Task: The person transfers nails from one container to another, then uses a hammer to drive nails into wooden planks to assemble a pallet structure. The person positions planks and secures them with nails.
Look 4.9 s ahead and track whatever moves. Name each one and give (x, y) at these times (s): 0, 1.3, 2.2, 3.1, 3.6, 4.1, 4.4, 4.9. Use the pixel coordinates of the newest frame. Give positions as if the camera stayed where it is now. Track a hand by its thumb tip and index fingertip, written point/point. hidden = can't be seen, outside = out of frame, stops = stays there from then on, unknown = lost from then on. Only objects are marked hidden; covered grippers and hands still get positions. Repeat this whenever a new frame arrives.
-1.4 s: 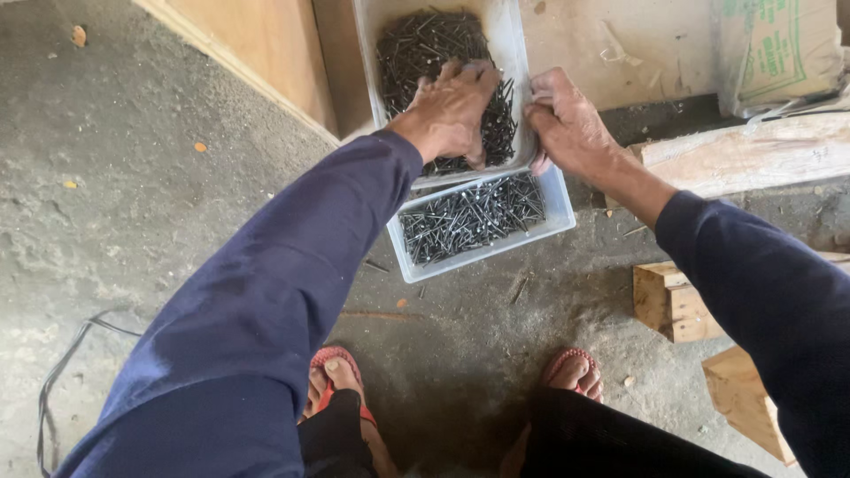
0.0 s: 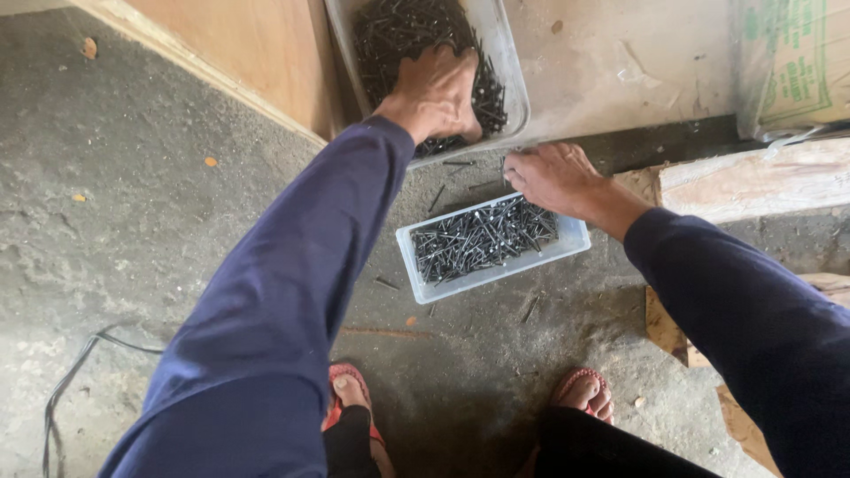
small rectangular plastic nail tray: (491, 242) (491, 242) (491, 242) (490, 238) (492, 263) stops
left hand: (474, 133)/(462, 72) (438, 11)/(415, 10) (535, 225)/(532, 217) (460, 204)/(463, 204) (456, 211)/(439, 230) (475, 223)/(462, 136) (453, 193)/(450, 191) (422, 196)/(410, 193)
right hand: (508, 176)/(518, 177) (513, 185)/(524, 185) (593, 205)/(606, 205) (550, 219)/(531, 218) (543, 217)/(535, 218) (508, 210)/(500, 165) (510, 185)/(502, 177) (554, 192)/(574, 186)

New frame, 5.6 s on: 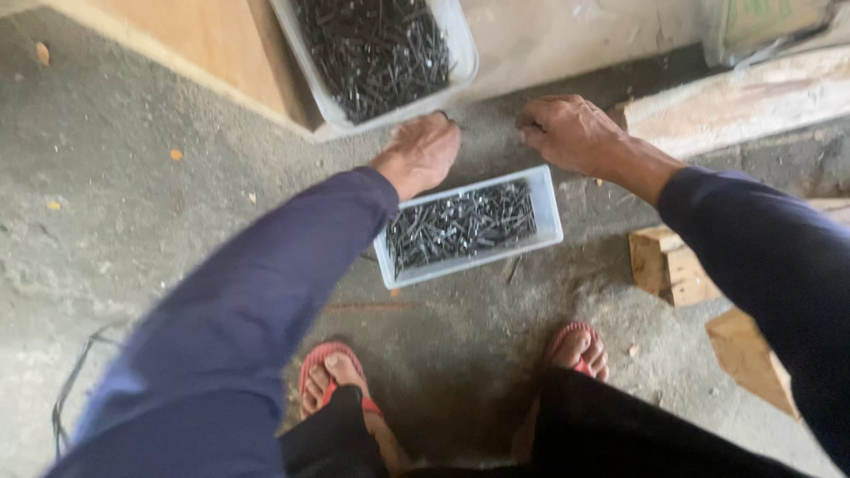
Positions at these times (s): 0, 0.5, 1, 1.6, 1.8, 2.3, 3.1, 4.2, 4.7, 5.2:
small rectangular plastic nail tray: (467, 227) (467, 227) (467, 227) (467, 227) (467, 227) (467, 227) (467, 227) (465, 206) (411, 170) (401, 169)
left hand: (440, 145)/(426, 152) (442, 156)/(439, 154) (372, 186)/(359, 181) (432, 386)/(441, 378) (377, 427)/(406, 333) (540, 442)/(545, 394) (416, 186)/(407, 191) (358, 109)/(352, 18) (373, 111)/(369, 38) (358, 90)/(379, 20)
right hand: (526, 131)/(525, 127) (515, 126)/(517, 108) (459, 154)/(454, 150) (414, 177)/(423, 171) (458, 156)/(469, 157) (511, 215)/(521, 208) (540, 289)/(522, 283) (540, 203)/(537, 204) (489, 161)/(487, 151) (508, 185)/(524, 163)

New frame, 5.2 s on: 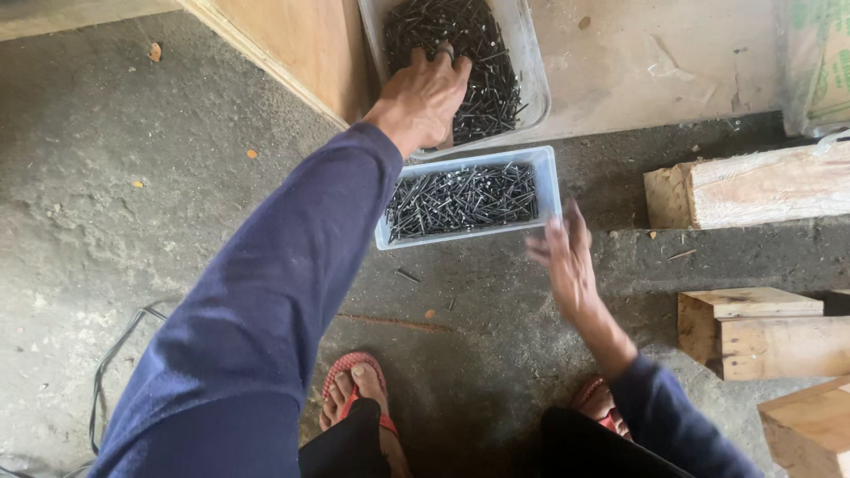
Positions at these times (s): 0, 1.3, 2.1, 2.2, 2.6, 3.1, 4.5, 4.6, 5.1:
left hand: (429, 117)/(460, 56) (453, 59)/(441, 32) (525, 192)/(524, 189) (521, 199)/(524, 189) (450, 204)/(481, 205) (416, 230)/(437, 226) (482, 110)/(516, 76) (485, 107)/(520, 74) (482, 118)/(488, 76)
right hand: (562, 226)/(579, 206) (506, 343)/(518, 308) stops

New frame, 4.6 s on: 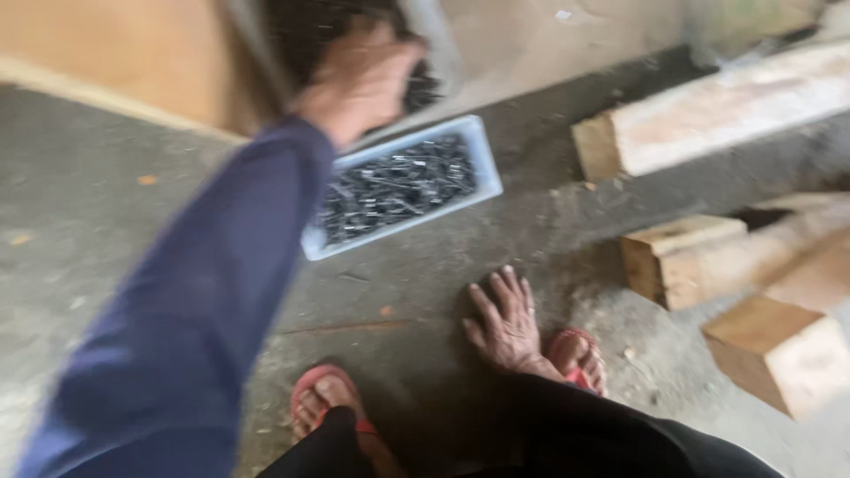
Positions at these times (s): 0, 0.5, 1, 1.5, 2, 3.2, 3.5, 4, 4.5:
small rectangular plastic nail tray: (401, 187) (401, 187) (401, 187) (401, 187) (401, 187) (401, 187) (394, 192) (388, 203) (688, 338)
handful of dark nails: hidden hidden (333, 17) (347, 42) (453, 137) hidden hidden hidden hidden
left hand: (391, 87)/(419, 44) (390, 99)/(387, 51) (352, 20)/outside (354, 55)/(340, 15) (453, 165)/(454, 127) (403, 196)/(398, 189) (340, 222)/(306, 199) (324, 214)/(315, 209) (556, 301)/(524, 279)
right hand: (470, 325)/(476, 287) (470, 322)/(477, 284) (468, 323)/(474, 285) (466, 323)/(473, 286) (469, 323)/(474, 286) (466, 326)/(471, 290) (508, 216)/(513, 203) (493, 198)/(487, 180) (841, 428)/(832, 361)

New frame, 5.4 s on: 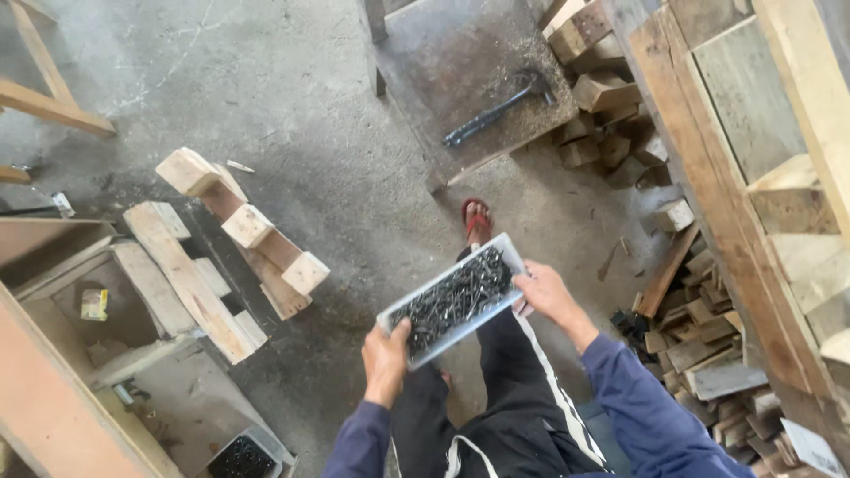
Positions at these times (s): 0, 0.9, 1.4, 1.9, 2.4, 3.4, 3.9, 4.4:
small rectangular plastic nail tray: (454, 300) (486, 34) (482, 46) stops
small bunch of dark nails: hidden hidden hidden outside (490, 30) (485, 32) (495, 19) (502, 21)
left hand: (404, 323)/(399, 325) (457, 42)/(432, 25) (486, 27)/(480, 23) outside (473, 16)/(485, 25) (474, 14)/(484, 20) (487, 4)/(493, 8) (498, 7)/(507, 7)
right hand: (517, 278)/(508, 273) (531, 36)/(542, 20) (495, 42)/(500, 26) (515, 12)/(514, 8) (501, 19)/(501, 17) (511, 1)/outside (504, 18)/(496, 28) (509, 18)/(503, 19)

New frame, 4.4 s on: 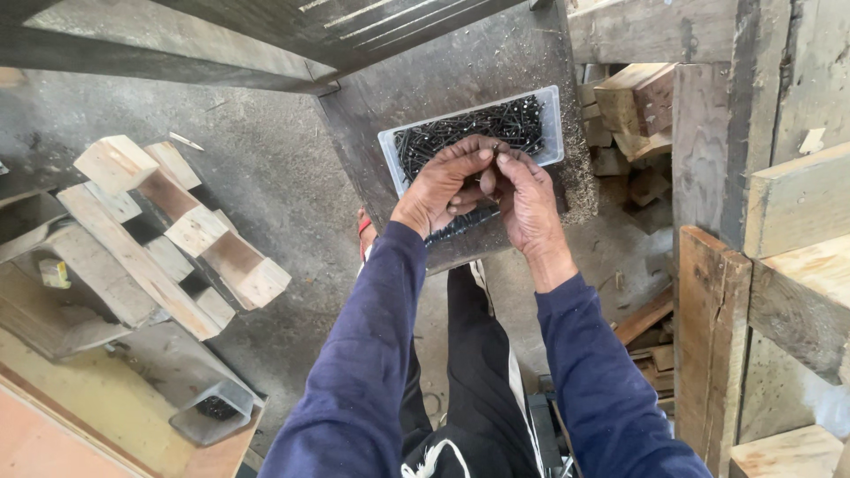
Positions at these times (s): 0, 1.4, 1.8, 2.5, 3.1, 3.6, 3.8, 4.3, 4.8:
black-handled claw hammer: (475, 216) (475, 216) (475, 216) (475, 216) (475, 216) (475, 216) (489, 213) (509, 238) outside
small bunch of dark nails: (489, 165) (437, 171) (432, 162) (448, 204) (411, 206) (420, 226) (416, 220) (433, 302) (630, 425)
left hand: (485, 151)/(500, 149) (405, 130)/(429, 144) (428, 132)/(443, 138) (435, 176)/(453, 197) (400, 172)/(416, 191) (423, 199)/(431, 210) (419, 190)/(425, 201) (450, 282)/(457, 276) outside
right hand: (502, 158)/(496, 151) (466, 193)/(467, 189) (474, 209)/(478, 209) (463, 195)/(463, 180) (453, 150)/(452, 145) (441, 216)/(445, 200) (461, 218)/(476, 223) (482, 248)/(483, 258) outside

